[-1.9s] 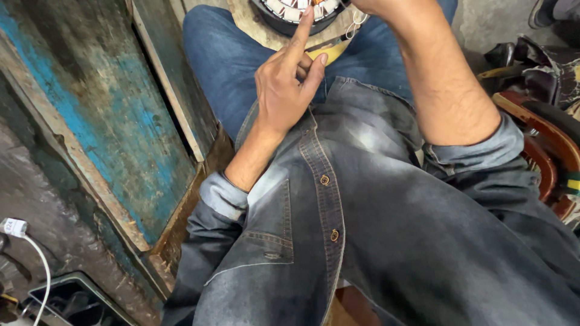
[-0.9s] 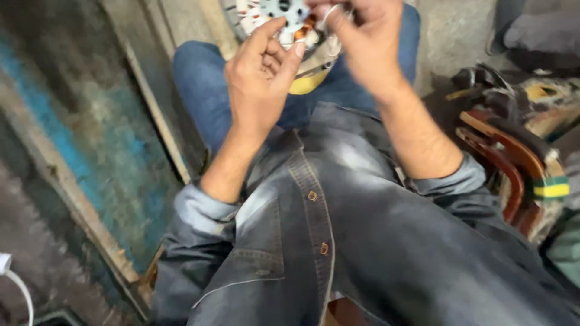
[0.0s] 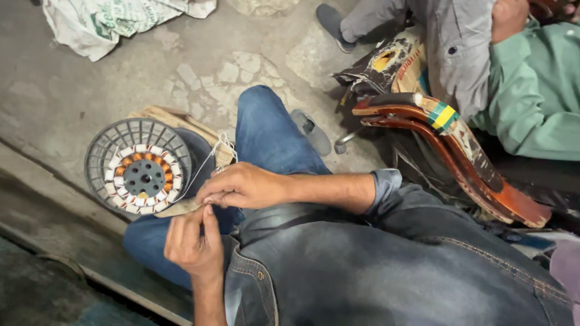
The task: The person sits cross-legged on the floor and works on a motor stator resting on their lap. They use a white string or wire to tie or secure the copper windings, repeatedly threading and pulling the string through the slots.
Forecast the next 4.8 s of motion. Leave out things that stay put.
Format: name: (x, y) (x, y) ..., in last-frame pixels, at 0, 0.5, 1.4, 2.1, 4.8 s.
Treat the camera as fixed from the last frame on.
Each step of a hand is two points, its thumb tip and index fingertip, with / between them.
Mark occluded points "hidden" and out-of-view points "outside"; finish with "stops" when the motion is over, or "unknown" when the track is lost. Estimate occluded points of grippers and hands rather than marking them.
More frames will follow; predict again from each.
left hand: (202, 204)/(200, 207) (195, 207)/(196, 218) (212, 192)/(214, 194) (198, 218)/(200, 227) outside
right hand: (213, 203)/(196, 199) (201, 210)/(193, 201) (203, 155)/(197, 151) (176, 148)/(157, 157) unknown

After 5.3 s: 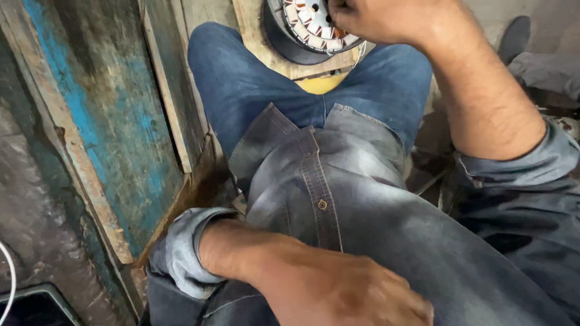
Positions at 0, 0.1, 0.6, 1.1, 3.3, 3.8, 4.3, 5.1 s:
left hand: outside outside outside/(360, 310) (349, 276)/(362, 268) (329, 51)/(329, 25) (334, 48)/(333, 22) outside (343, 7)/outside

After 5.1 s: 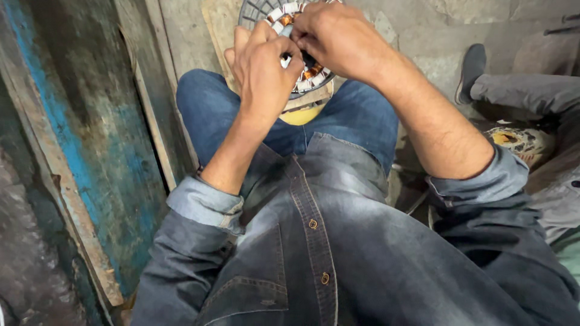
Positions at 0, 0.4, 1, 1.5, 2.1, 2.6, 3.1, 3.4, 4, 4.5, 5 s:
left hand: (304, 53)/(298, 46) (304, 45)/(296, 43) (329, 84)/(323, 72) outside outside (308, 60)/(299, 40) (313, 42)/(303, 37) (312, 37)/(304, 37) (314, 31)/(314, 27) (312, 31)/(314, 30) (315, 34)/(311, 31)
right hand: (296, 40)/(295, 31) (291, 30)/(285, 19) (295, 35)/(289, 24) (305, 39)/(300, 35) (302, 51)/(286, 30) (342, 52)/(350, 20) (341, 85)/(348, 66) (329, 76)/(333, 57) (326, 89)/(330, 73) (324, 88)/(326, 72) (328, 75)/(333, 63)

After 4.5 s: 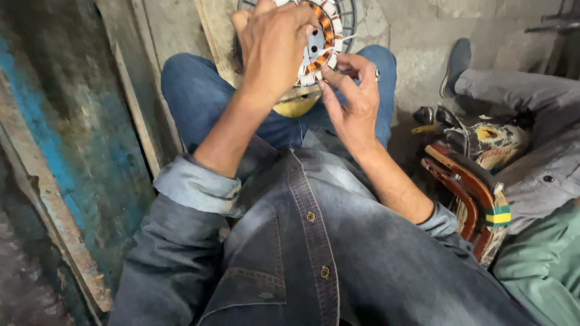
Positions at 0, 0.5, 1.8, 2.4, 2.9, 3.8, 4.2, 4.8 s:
left hand: (312, 25)/(314, 24) (316, 29)/(311, 26) (310, 52)/(302, 50) (300, 54)/(292, 63) (296, 62)/(285, 72) (249, 93)/(241, 102) stops
right hand: (322, 85)/(325, 69) (327, 72)/(333, 61) (316, 46)/(316, 41) (316, 57)/(315, 51) (320, 59)/(320, 56) (331, 53)/(326, 40) (322, 39)/(319, 35) (313, 41)/(306, 39)

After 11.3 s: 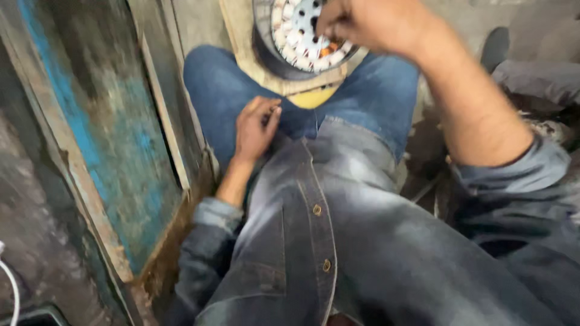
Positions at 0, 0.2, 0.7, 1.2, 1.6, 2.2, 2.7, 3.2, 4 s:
white string: hidden hidden hidden hidden (361, 59) (364, 55) (368, 52) (357, 69) (383, 38)
left hand: (284, 101)/(283, 92) (287, 85)/(285, 70) (311, 62)/(304, 43) (326, 34)/(312, 31) (340, 26)/(335, 25) (342, 34)/(332, 24) (338, 42)/(328, 43) (321, 57)/(313, 75) (334, 56)/(324, 74)

